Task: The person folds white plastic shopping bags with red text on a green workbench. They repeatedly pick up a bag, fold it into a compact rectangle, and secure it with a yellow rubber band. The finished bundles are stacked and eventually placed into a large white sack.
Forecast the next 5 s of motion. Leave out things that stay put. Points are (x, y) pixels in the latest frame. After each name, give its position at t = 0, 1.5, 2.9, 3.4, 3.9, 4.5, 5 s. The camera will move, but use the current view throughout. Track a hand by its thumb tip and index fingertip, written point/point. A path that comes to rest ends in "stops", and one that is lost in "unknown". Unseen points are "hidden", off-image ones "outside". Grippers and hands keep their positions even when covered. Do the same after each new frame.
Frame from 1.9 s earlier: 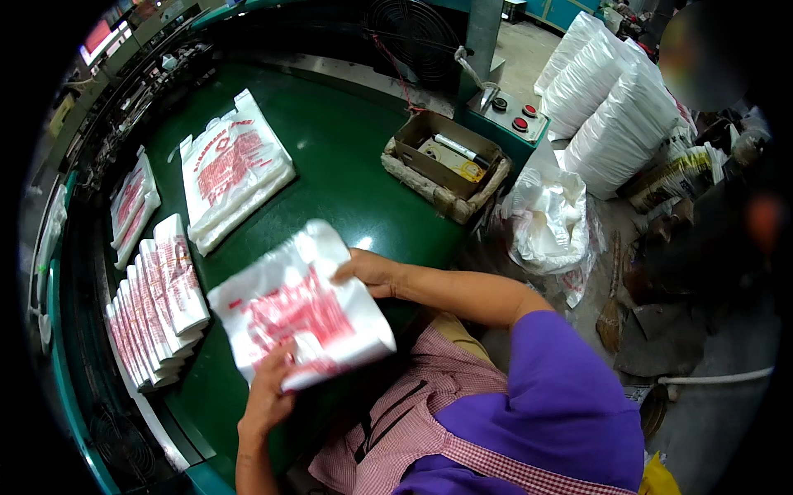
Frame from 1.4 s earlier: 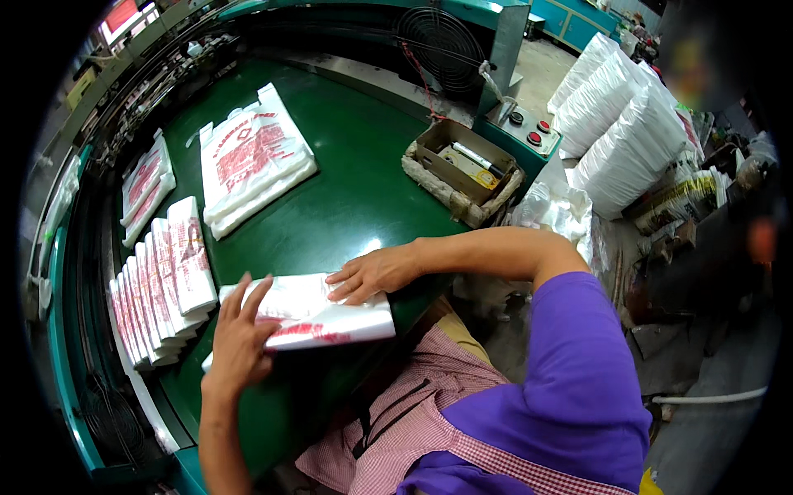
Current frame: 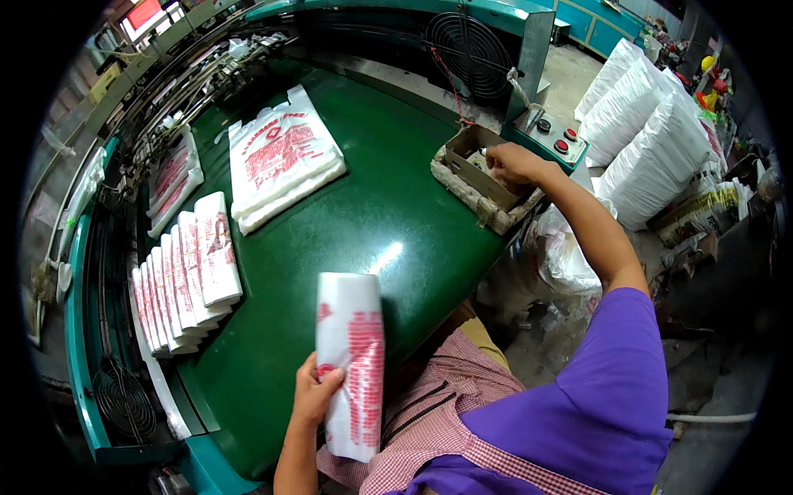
white bag stack with red print: (351, 365) (260, 319) (214, 222) stops
white bag stack with red print: (281, 151) (281, 151) (285, 183) (298, 279) (303, 291) (301, 274) (298, 278)
yellow rubber band: hidden (258, 317) (199, 219) hidden hidden hidden hidden
left hand: (342, 369)/(336, 353) (260, 322)/(254, 321) (340, 314)/(281, 273) (290, 380)/(281, 361) (300, 428)/(295, 403) (330, 331)/(319, 314) (317, 339)/(318, 323)
right hand: (493, 174)/(494, 166) (327, 291)/(318, 247) (241, 125)/(241, 149) (330, 252)/(325, 224) (449, 322)/(412, 318) (344, 312)/(339, 300) (334, 330)/(311, 298)

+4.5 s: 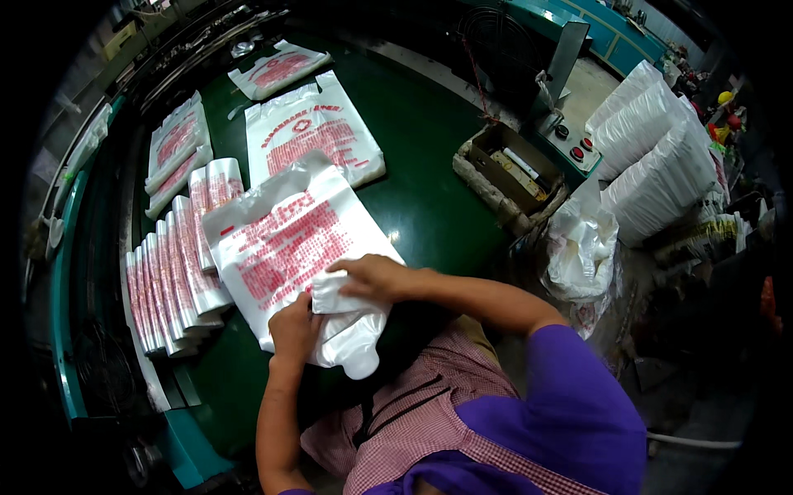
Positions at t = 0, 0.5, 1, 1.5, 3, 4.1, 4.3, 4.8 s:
white bag stack with red print: (297, 254) (294, 257) (304, 263) (331, 331) (370, 359) (325, 288) (309, 315) (291, 303)
yellow rubber band: hidden hidden hidden hidden hidden hidden (339, 281) (310, 315)
left hand: (323, 315)/(312, 297) (309, 323)/(311, 306) (309, 328)/(312, 306) (307, 372)/(313, 352) (348, 367)/(337, 350) (297, 303)/(292, 273) (284, 329)/(294, 297) (277, 305)/(262, 289)
right hand: (341, 297)/(337, 284) (329, 315)/(308, 279) (366, 348)/(350, 332) (381, 319)/(354, 319) (503, 170)/(502, 169) (332, 286)/(328, 274) (351, 243)/(343, 257) (345, 300)/(329, 278)

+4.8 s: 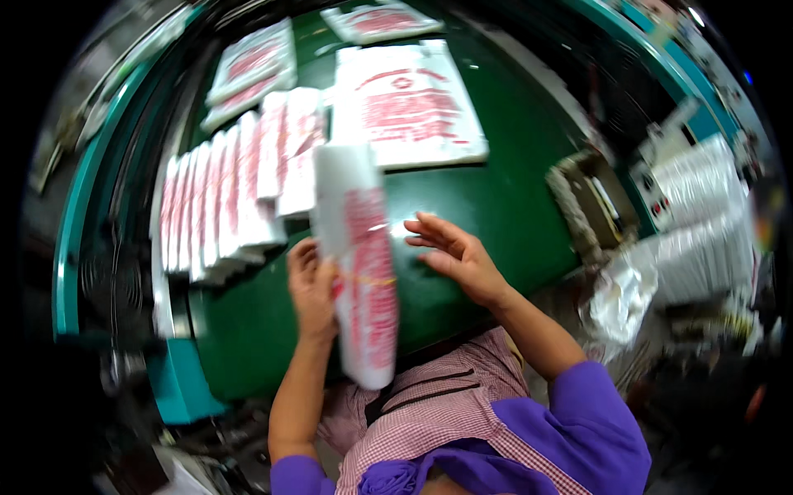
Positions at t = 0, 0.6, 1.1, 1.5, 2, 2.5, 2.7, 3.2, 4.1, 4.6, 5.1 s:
white bag stack with red print: (359, 266) (299, 145) (309, 130) stops
white bag stack with red print: (406, 109) (406, 109) (436, 167) (391, 162) (368, 244) (396, 240) (377, 225) (381, 220) (390, 235) (369, 291) (396, 300)
left hand: (333, 261)/(322, 240) (335, 195)/(332, 171) (354, 212)/(356, 190) (354, 267)/(333, 234) (302, 343)/(290, 312) (326, 354)/(328, 346) (341, 291)/(340, 277) (367, 321)/(382, 298) (356, 302)/(369, 284) (365, 309)/(378, 292) (366, 358)/(386, 325)
right hand: (416, 279)/(402, 250) (375, 167)/(363, 139) (481, 222)/(467, 210) (403, 94)/(396, 142) (433, 307)/(419, 268) (490, 318)/(474, 312) (434, 294)/(427, 283) (395, 286)/(387, 255) (470, 248)/(450, 238) (459, 274)/(425, 278) (452, 340)/(444, 311)

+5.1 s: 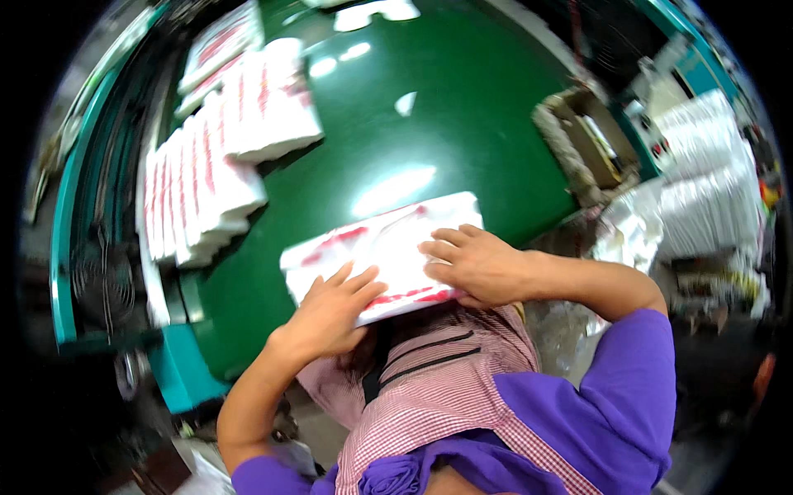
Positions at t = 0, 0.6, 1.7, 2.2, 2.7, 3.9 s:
white bag stack with red print: (384, 254) (398, 252) (405, 259) (390, 300) (347, 131) (259, 111)
yellow rubber band: hidden hidden hidden (490, 163) (357, 101) hidden
left hand: (359, 320)/(377, 282) (374, 261)/(362, 224) (371, 266)/(376, 237) (375, 298)/(378, 250) (272, 149)/(247, 124) (313, 166)/(293, 128)
right hand: (449, 294)/(438, 263) (573, 121)/(568, 121) (477, 172)/(473, 166) (547, 208)/(534, 222) (342, 119)/(342, 102) (260, 132)/(269, 99)

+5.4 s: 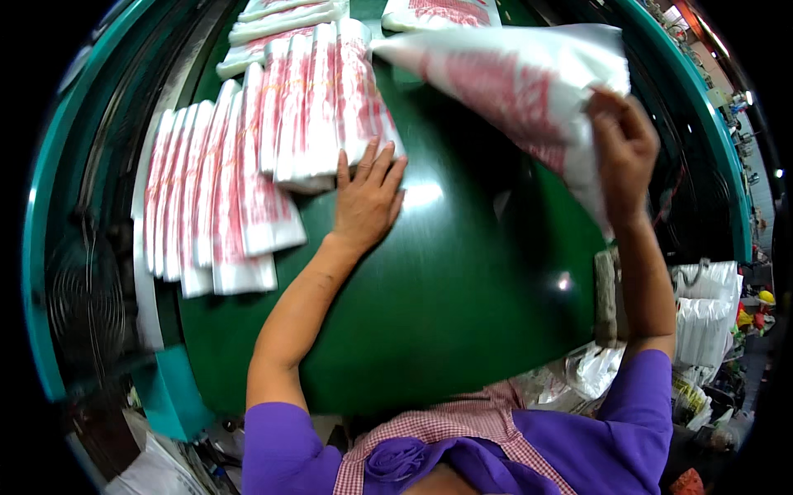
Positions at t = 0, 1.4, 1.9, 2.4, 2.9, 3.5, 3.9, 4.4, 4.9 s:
white bag stack with red print: (520, 99) (484, 250) (466, 224) (459, 214) (470, 259) (451, 306) (469, 340) (452, 335) (400, 332)
left hand: (403, 195)/(399, 158) (396, 318)/(398, 310) (423, 348)/(459, 328) (435, 264)/(443, 238) (413, 322)/(438, 304) (430, 320)/(442, 302) (419, 366)/(427, 342) (451, 344)/(453, 295) (399, 353)/(394, 314)
right hand: (593, 117)/(585, 96) (532, 336)/(531, 330) (454, 305)/(457, 285) (462, 317)/(473, 268) (539, 293)/(516, 267) (516, 317)/(492, 313) (501, 359)/(504, 336) (592, 316)/(597, 317) (615, 289)/(615, 288)

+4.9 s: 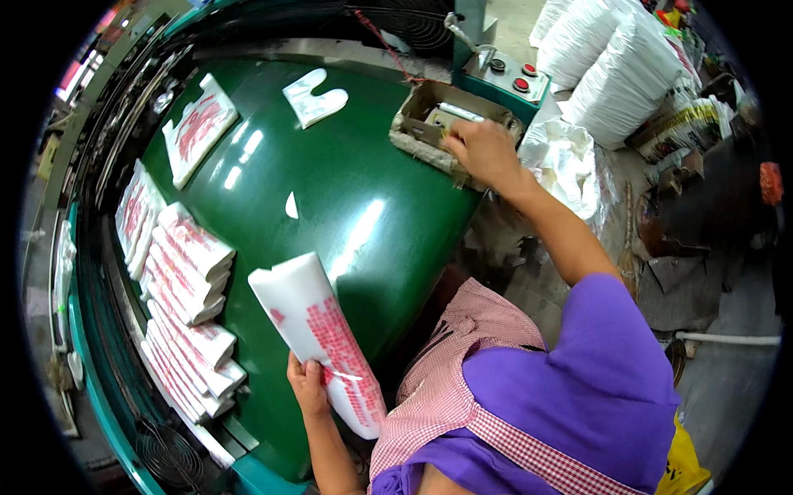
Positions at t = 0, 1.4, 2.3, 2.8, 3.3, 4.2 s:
white bag stack with red print: (322, 344) (277, 418) (222, 238) (224, 258) (230, 272) (214, 299)
row of folded bag bundles: (188, 340) (188, 340) (188, 340) (193, 340) (193, 339) (257, 351)
yellow rubber band: (449, 134) (285, 422) hidden hidden hidden hidden
left hand: (314, 359)/(304, 336) (270, 428)/(258, 411) (194, 292)/(174, 287) (212, 300)/(180, 297) (183, 348)/(172, 351) (262, 425)/(271, 422)
right hand: (442, 142)/(448, 139) (290, 346)/(265, 340) (206, 228)/(206, 215) (207, 285)/(196, 235) (215, 291)/(206, 236) (225, 349)/(205, 330)

